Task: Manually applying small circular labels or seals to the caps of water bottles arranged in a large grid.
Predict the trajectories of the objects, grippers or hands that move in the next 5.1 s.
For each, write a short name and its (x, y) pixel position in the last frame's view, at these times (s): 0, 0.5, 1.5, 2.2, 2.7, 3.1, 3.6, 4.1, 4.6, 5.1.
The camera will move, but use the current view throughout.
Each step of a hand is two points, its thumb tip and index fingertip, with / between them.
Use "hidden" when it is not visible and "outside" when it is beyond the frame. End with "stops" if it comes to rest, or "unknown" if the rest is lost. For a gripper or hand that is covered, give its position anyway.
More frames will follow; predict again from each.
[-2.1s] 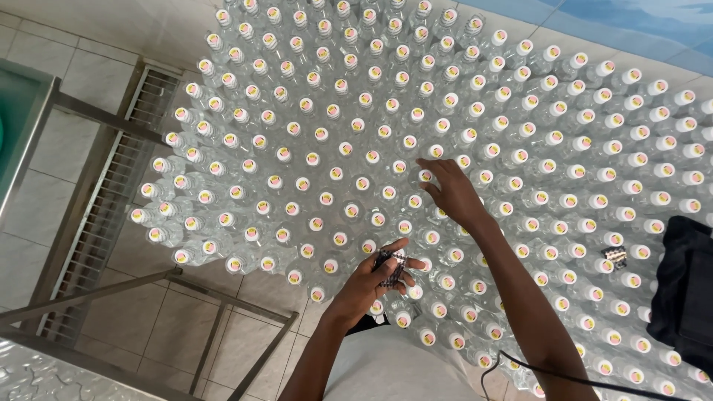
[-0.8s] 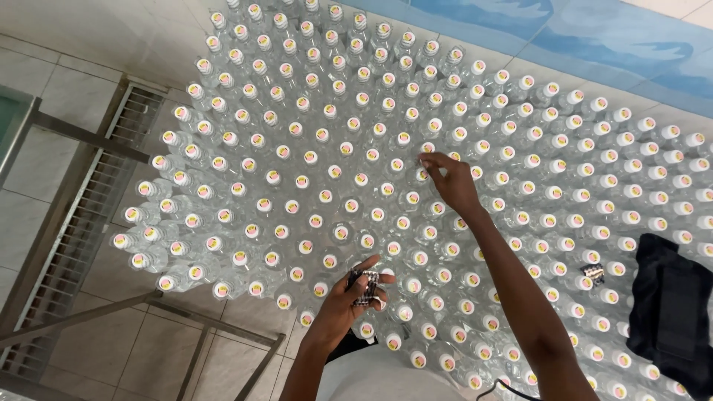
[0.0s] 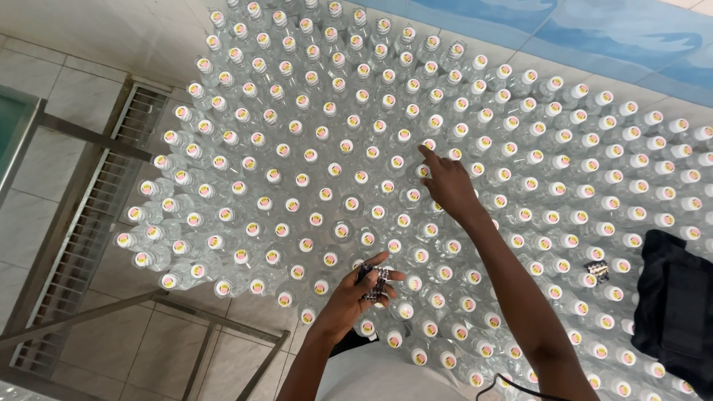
bundle of printed plastic cap seals: (374, 282) (389, 269) (367, 274) (364, 273) (370, 273) (386, 259) (390, 261) (366, 265) stops
clear plastic cap seal: hidden (388, 250) (428, 140) stops
clear plastic cap seal: hidden hidden hidden hidden hidden hidden (397, 235) (436, 105) (436, 118) (435, 117)
left hand: (374, 271)/(385, 253) (393, 259)/(407, 252) (365, 263)/(376, 246) (362, 262)/(372, 245) (366, 262)/(377, 243) (389, 251)/(397, 236) (392, 250)/(405, 235) (363, 253)/(374, 237) stops
right hand: (424, 183)/(421, 149) (398, 267)/(388, 247) (432, 138)/(427, 131) (428, 153)/(427, 130) (429, 154)/(424, 134) (396, 256)/(385, 234) (406, 236)/(396, 230) (440, 103)/(436, 96) (433, 123)/(435, 111) (434, 127)/(435, 107)

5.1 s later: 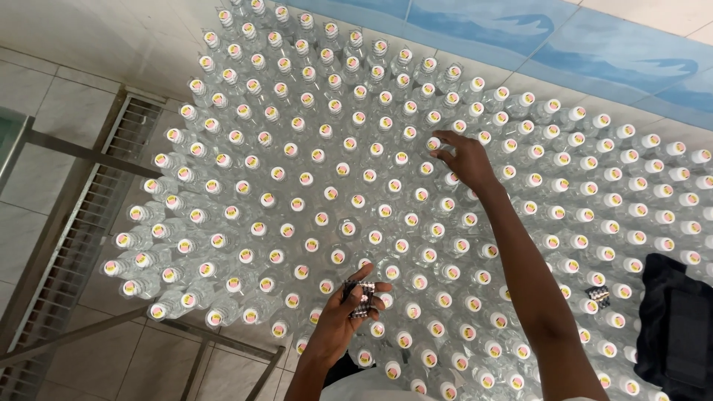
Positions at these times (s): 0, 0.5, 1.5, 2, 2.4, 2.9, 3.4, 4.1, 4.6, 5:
bundle of printed plastic cap seals: (361, 299) (369, 299) (396, 304) (364, 303) (366, 299) (368, 292) (397, 298) (406, 299) (397, 297) (385, 299)
clear plastic cap seal: hidden hidden (418, 287) (499, 53) (493, 67) (487, 59) stops
clear plastic cap seal: hidden hidden hidden hidden hidden hidden hidden (413, 277) (498, 119) (505, 80)
left hand: (358, 289)/(369, 266) (367, 289)/(379, 267) (398, 292)/(409, 272) (362, 290)/(371, 274) (364, 286)/(373, 271) (367, 279)/(376, 263) (402, 285)/(412, 283) (412, 289)/(415, 275) (397, 285)/(405, 269) (386, 284)/(391, 267)
right hand: (433, 154)/(433, 133) (441, 160)/(444, 133) (422, 287)/(408, 273) (492, 60)/(487, 50) (478, 79)/(481, 80) (480, 88)/(491, 68) (410, 293)/(407, 281) (427, 293)/(421, 279) (524, 117)/(504, 120) (511, 75)/(504, 70)

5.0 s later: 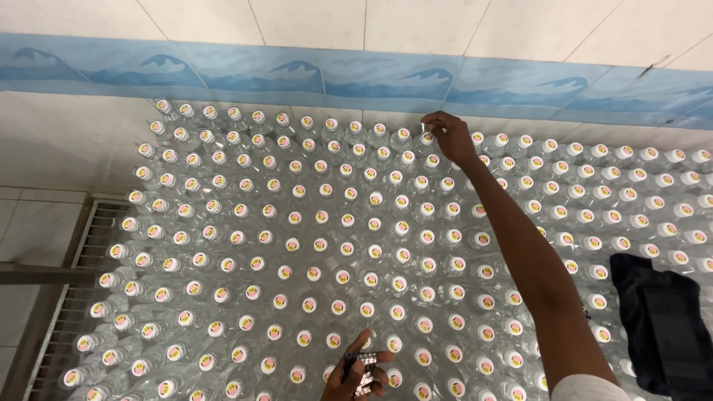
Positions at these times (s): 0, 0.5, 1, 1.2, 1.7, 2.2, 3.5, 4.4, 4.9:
bundle of printed plastic cap seals: (363, 373) (360, 376) (361, 374) (366, 369) (389, 380) (389, 377) (365, 376) (381, 394) (361, 385)
clear plastic cap seal: hidden hidden hidden hidden (389, 366) (410, 329) (449, 137) hidden hidden
clear plastic cap seal: hidden hidden hidden hidden hidden hidden hidden (378, 375) (405, 163)
left hand: (359, 358)/(365, 334) (355, 361)/(363, 337) (354, 362)/(364, 337) (361, 358)/(368, 331) (391, 368)/(405, 358) (387, 365)/(395, 338) (360, 363)/(369, 340) (381, 382)/(392, 361) (354, 375)/(363, 345)
right hand: (430, 124)/(422, 121) (422, 146)/(429, 126) (425, 150)/(422, 128) (427, 163)/(424, 140) (394, 388)/(383, 371) (419, 325)/(405, 315) (449, 149)/(456, 134) (385, 392)/(372, 379) (418, 159)/(412, 153)

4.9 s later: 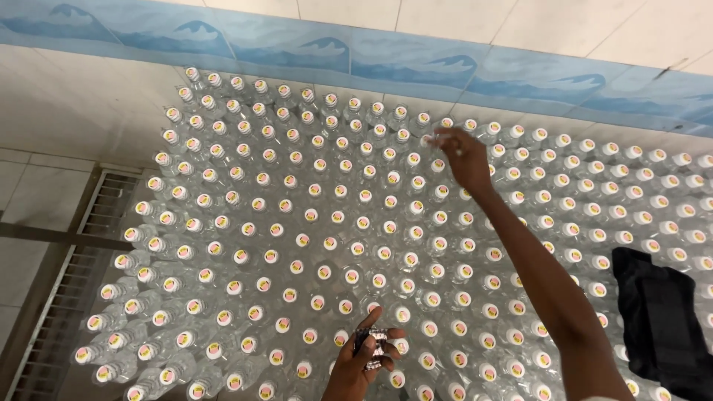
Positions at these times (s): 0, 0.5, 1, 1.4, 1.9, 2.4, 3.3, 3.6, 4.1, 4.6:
bundle of printed plastic cap seals: (373, 348) (368, 339) (370, 338) (388, 347) (394, 357) (370, 354) (372, 350) (383, 342) (398, 344) (392, 345)
clear plastic cap seal: hidden hidden hidden (387, 329) (423, 321) (455, 133) (451, 145) hidden hidden hidden
clear plastic cap seal: hidden hidden hidden hidden hidden hidden hidden hidden (405, 325) (482, 155)
left hand: (369, 336)/(376, 313) (365, 328)/(371, 306) (366, 327)/(373, 303) (389, 334)/(396, 315) (398, 346)/(405, 322) (367, 340)/(373, 319) (370, 340)/(376, 317) (381, 331)/(384, 308) (402, 333)/(410, 320) (393, 334)/(397, 312)
right hand: (443, 138)/(437, 132) (427, 139)/(430, 135) (430, 153)/(431, 141) (399, 341)/(402, 330) (426, 326)/(416, 311) (462, 133)/(458, 121) (447, 155)/(454, 132) (441, 198)/(438, 183) (418, 335)/(409, 324) (495, 155)/(484, 152)

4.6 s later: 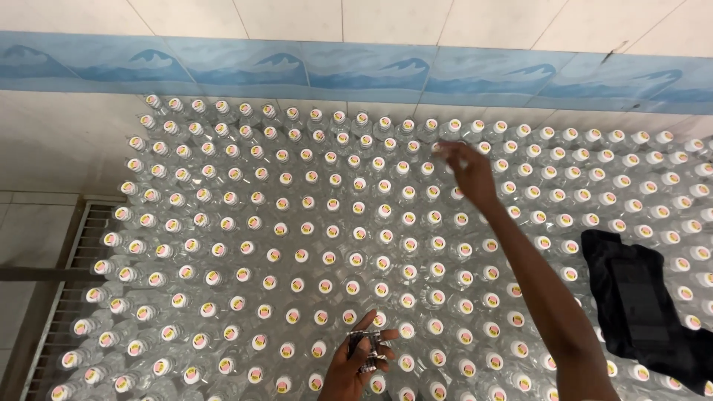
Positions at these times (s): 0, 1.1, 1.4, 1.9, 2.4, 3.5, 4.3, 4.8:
bundle of printed plastic cap seals: (367, 350) (358, 350) (367, 346) (358, 352) (338, 354) (338, 352) (364, 351) (351, 350)
clear plastic cap seal: hidden hidden (360, 329) (366, 312) (374, 148) (374, 162) hidden hidden
clear plastic cap seal: hidden hidden hidden hidden hidden hidden (359, 332) (398, 158)
left hand: (365, 339)/(372, 316) (352, 340)/(359, 316) (364, 337)/(375, 321) (357, 341)/(366, 316) (333, 343)/(341, 317) (331, 341)/(338, 316) (366, 339)/(384, 327) (347, 339)/(356, 315)
right hand: (450, 151)/(439, 149) (430, 167)/(435, 149) (370, 346)/(355, 329) (373, 314)/(371, 315) (373, 147)/(371, 140) (379, 176)/(373, 151) (368, 337)/(360, 330) (403, 150)/(401, 144)

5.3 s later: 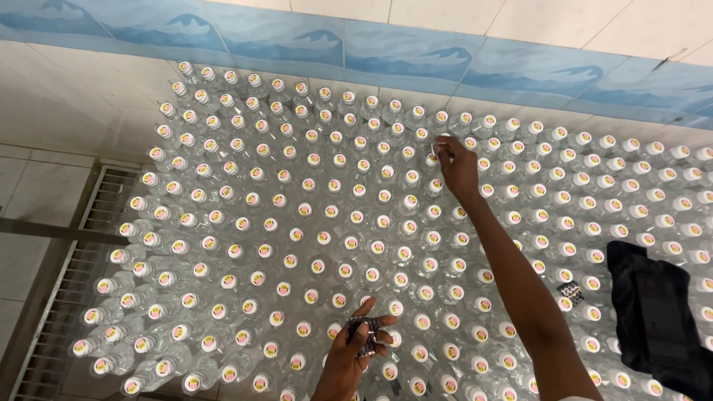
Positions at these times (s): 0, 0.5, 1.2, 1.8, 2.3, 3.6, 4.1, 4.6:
bundle of printed plastic cap seals: (365, 335) (365, 335) (365, 336) (391, 348) (379, 344) (368, 344) (374, 345) (389, 343)
clear plastic cap seal: hidden hidden hidden (393, 330) (455, 177) (459, 162) (457, 163) hidden
left hand: (362, 325)/(370, 303) (363, 326)/(370, 303) (362, 325)/(369, 301) (397, 337)/(409, 328) (377, 334)/(385, 310) (367, 333)/(374, 310) (374, 334)/(379, 310) (392, 334)/(397, 308)
right hand: (436, 146)/(436, 138) (427, 163)/(439, 146) (437, 176)/(439, 157) (404, 337)/(394, 327) (463, 178)/(457, 177) (458, 173)/(458, 158) (455, 174)/(455, 160) (401, 341)/(392, 318)

